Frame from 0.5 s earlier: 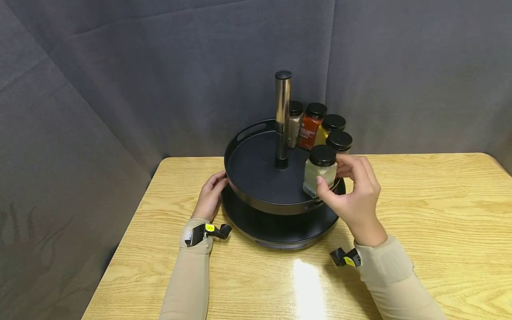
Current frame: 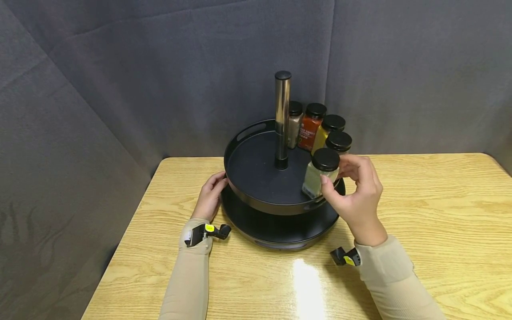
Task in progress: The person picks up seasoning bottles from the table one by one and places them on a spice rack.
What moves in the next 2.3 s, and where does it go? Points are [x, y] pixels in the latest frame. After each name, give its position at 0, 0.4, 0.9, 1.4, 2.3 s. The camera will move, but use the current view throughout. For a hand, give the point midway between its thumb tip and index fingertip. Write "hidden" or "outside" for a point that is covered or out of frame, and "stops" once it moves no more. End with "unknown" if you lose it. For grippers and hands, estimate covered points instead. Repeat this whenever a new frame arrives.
right hand: [331, 166] [333, 166] [332, 166] [333, 165] [346, 161]

